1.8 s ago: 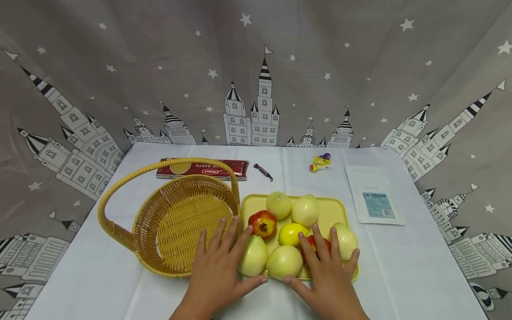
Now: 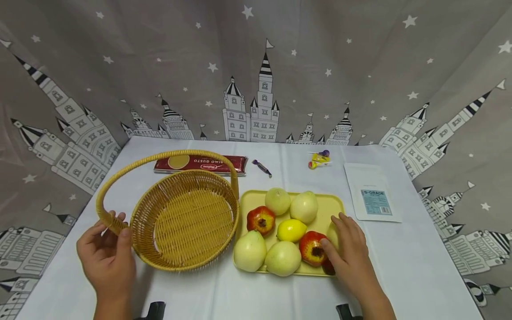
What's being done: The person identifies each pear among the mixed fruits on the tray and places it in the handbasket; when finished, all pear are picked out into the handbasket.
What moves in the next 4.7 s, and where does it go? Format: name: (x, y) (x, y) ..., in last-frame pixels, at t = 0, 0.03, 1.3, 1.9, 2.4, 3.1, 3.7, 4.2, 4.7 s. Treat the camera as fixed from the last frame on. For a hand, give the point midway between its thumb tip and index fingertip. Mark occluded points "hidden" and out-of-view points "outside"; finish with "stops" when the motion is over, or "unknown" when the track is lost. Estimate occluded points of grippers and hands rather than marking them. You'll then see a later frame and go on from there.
pale yellow pear: (334, 235) (334, 235) (343, 232) (197, 228) (174, 239) (175, 245) (159, 238) stops
pale yellow pear: (250, 252) (250, 252) (250, 252) (250, 252) (250, 252) (250, 252) (244, 253) (246, 253) (206, 223)
right hand: (316, 228) (316, 228) (324, 221) (183, 221) (158, 233) (163, 234) (222, 248) (225, 249) (189, 215)

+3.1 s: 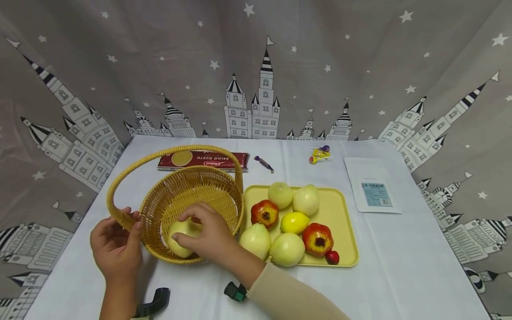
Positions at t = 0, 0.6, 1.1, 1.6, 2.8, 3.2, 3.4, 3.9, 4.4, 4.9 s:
pale yellow pear: (183, 237) (168, 226) stops
pale yellow pear: (255, 241) (250, 244) (252, 244) (213, 215) (191, 241) stops
pale yellow pear: (287, 250) (287, 250) (287, 250) (287, 250) (287, 250) (295, 246) (285, 244) (275, 239) (219, 205) (205, 214)
right hand: (171, 228) (227, 240) (231, 241) (195, 208) (223, 220) (268, 239) (261, 245) (251, 238) (199, 198) (184, 208)

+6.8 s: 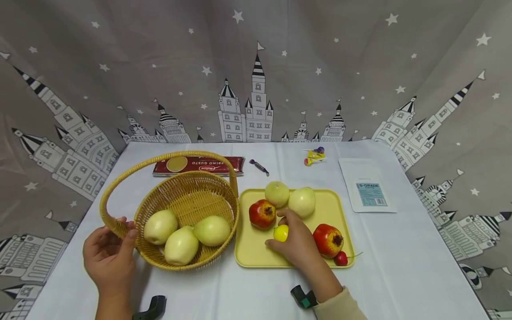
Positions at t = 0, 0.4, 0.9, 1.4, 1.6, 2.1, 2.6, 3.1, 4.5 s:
pale yellow pear: (302, 202) (298, 201) (292, 204) (288, 214) (289, 213) (206, 209) (201, 203) (203, 204) (208, 199)
yellow lemon: (282, 234) (278, 245) stops
right hand: (262, 227) (279, 190) (274, 198) (270, 209) (268, 205) (186, 208) (181, 198) (184, 200) (257, 184)

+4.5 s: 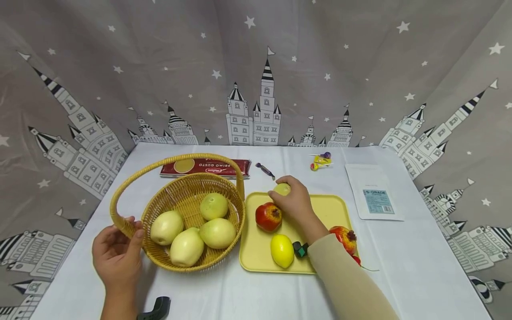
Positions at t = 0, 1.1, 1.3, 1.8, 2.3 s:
pale yellow pear: (282, 192) (173, 200) (176, 202) (183, 207) (189, 205)
right hand: (263, 187) (149, 201) (153, 200) (162, 205) (172, 210)

